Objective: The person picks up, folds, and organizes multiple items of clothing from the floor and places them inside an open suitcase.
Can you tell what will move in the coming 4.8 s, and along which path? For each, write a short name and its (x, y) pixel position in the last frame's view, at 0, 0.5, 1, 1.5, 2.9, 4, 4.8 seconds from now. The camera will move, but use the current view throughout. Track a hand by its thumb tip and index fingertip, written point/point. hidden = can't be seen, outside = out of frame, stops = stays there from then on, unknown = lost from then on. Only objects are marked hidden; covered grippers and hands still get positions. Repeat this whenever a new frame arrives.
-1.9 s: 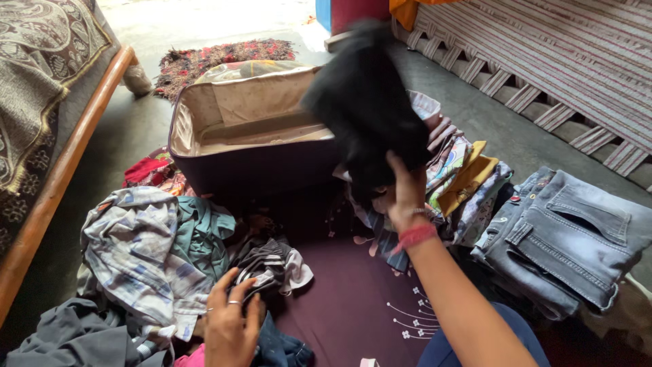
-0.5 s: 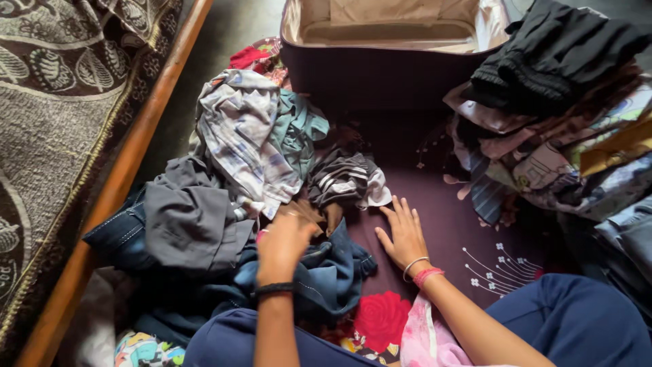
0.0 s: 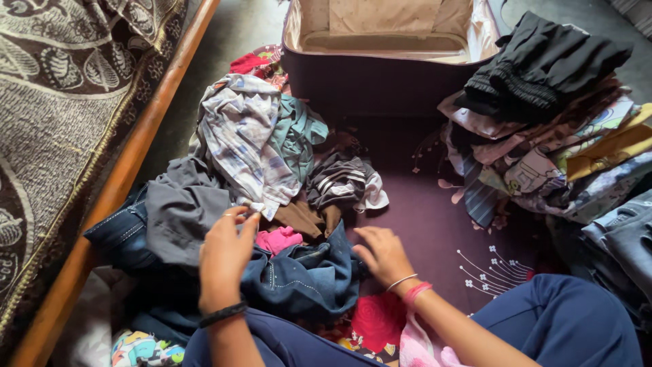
brown cargo pants: (308, 217) (305, 216) (340, 246) (359, 221) (439, 215) (416, 205) (398, 206)
teal shirt: (300, 135) (300, 135) (300, 135) (300, 135) (379, 169) (291, 142) (291, 142)
white plaid shirt: (244, 141) (244, 141) (244, 141) (244, 141) (266, 150) (248, 165) (234, 133)
left hand: (254, 216)/(243, 211) (285, 232)/(279, 223) (292, 212)/(302, 218) (313, 226)/(307, 224) (300, 205)/(296, 190) (262, 196)/(228, 185) (310, 196)/(331, 193)
right hand: (356, 250)/(359, 229) (328, 191)/(325, 201) (421, 181)/(400, 179) (472, 161)/(461, 179) (402, 199)/(411, 161) (409, 214)/(400, 191) (357, 268)/(347, 247)

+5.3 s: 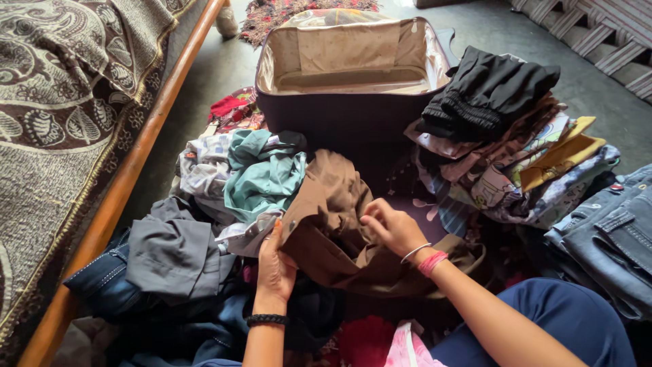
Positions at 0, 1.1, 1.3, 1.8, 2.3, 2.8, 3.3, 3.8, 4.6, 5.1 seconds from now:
brown cargo pants: (351, 234) (406, 78) (345, 165) (322, 208) (264, 223) (276, 221) (275, 220) (272, 241) (264, 244) (273, 256)
left hand: (277, 224)/(289, 216) (307, 223)/(311, 212) (268, 225)/(281, 220) (282, 243)/(256, 246) (164, 245)/(136, 233) (176, 278)/(154, 284) (188, 279)/(174, 283) (184, 267)/(167, 284) (180, 254)/(167, 254) (215, 231)/(197, 232)
right hand: (366, 221)/(370, 215) (408, 45)/(435, 15) (350, 239)/(341, 216) (386, 238)/(383, 232) (385, 220)/(399, 193) (397, 204)/(408, 195) (406, 192)/(397, 175) (400, 224)/(393, 211) (334, 288)/(331, 266) (286, 251)/(271, 230)

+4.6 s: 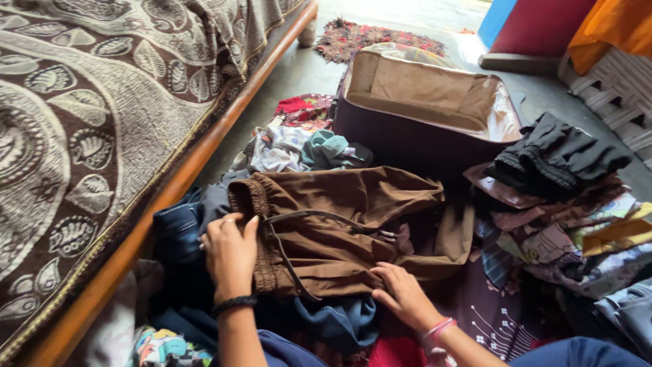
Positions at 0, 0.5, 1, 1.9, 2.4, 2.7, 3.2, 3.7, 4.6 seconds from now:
brown cargo pants: (341, 230) (359, 240) (381, 254) (375, 219) (367, 220) (377, 220) (365, 224) (334, 227) (352, 229)
left hand: (255, 218)/(239, 216) (302, 206)/(285, 202) (323, 222)/(314, 205) (285, 221)/(272, 193) (257, 204)/(243, 195) (292, 207)/(297, 200) (293, 207)/(293, 210) (220, 204)/(226, 203) (307, 215)/(305, 206)
right hand: (375, 293)/(375, 272) (357, 243)/(352, 220) (345, 231)/(351, 197) (315, 235)/(299, 204) (295, 255)/(297, 205) (315, 222)/(309, 181) (299, 257)/(292, 215) (356, 265)/(348, 224) (460, 249)/(463, 222)

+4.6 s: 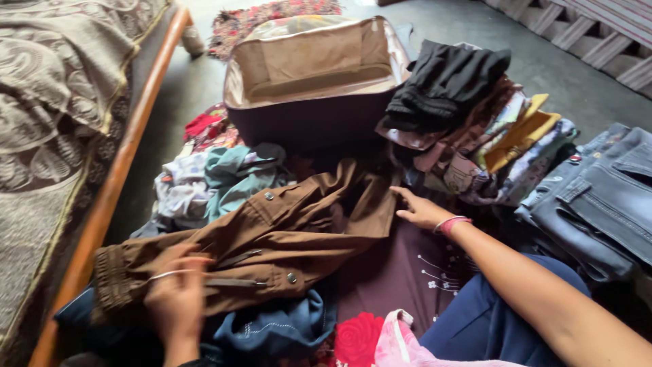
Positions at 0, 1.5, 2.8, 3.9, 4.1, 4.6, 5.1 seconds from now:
brown cargo pants: (270, 245) (272, 242) (275, 231) (283, 234) (285, 239) (276, 248) (260, 262)
left hand: (198, 260)/(194, 251) (186, 254)/(182, 246) (218, 268)/(215, 267) (163, 295)/(159, 292) (197, 339)/(203, 324) (170, 292)/(176, 276) (155, 299)/(126, 329)
right hand: (398, 212)/(393, 185) (388, 246)/(382, 235) (410, 184)/(419, 181) (422, 187)/(424, 179) (434, 178)/(447, 162) (392, 248)/(382, 221) (417, 249)/(416, 241)

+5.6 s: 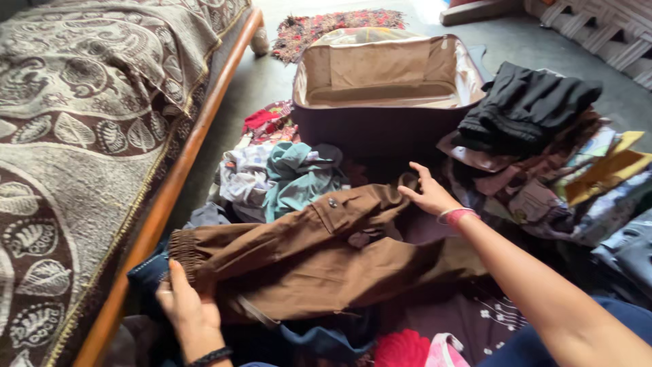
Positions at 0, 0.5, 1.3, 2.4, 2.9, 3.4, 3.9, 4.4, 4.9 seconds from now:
brown cargo pants: (321, 250) (318, 249) (316, 250) (317, 255) (323, 260) (316, 258) (312, 262) (273, 251) (284, 241)
left hand: (174, 260)/(184, 257) (212, 248)/(215, 240) (139, 278)/(155, 250) (170, 282)/(189, 253) (158, 295)/(166, 281) (186, 302)/(164, 292) (194, 261)/(187, 260) (136, 284)/(147, 267) (226, 289)/(198, 280)
right hand: (400, 190)/(413, 163) (388, 184)/(397, 180) (445, 181)/(440, 178) (419, 189)/(418, 189) (482, 236)/(499, 244) (465, 252)/(454, 221) (469, 250)/(456, 226) (464, 227)/(460, 213) (446, 216)/(465, 207)

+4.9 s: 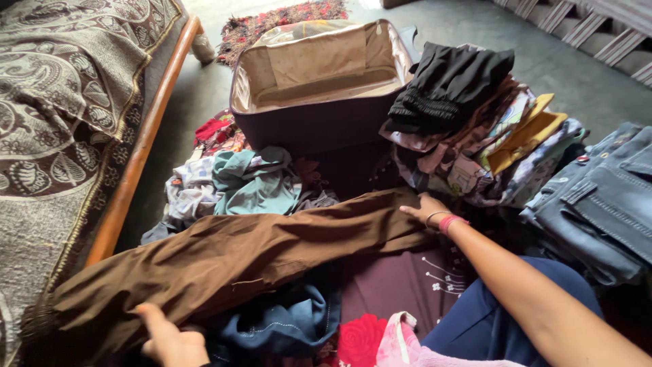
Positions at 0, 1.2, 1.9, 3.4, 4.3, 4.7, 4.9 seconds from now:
brown cargo pants: (239, 260) (238, 263) (241, 264) (226, 277) (304, 255) stops
left hand: (180, 319)/(151, 314) (217, 285)/(232, 312) (237, 259)/(244, 249) (295, 270)/(288, 254) (182, 283)/(168, 283) (216, 287)/(186, 304) (225, 288)/(188, 297)
right hand: (403, 208)/(421, 196) (423, 217)/(433, 211) (403, 212)/(399, 213) (358, 230)/(360, 235) (334, 284)/(334, 243) (343, 280)/(332, 249) (348, 267)/(335, 243)

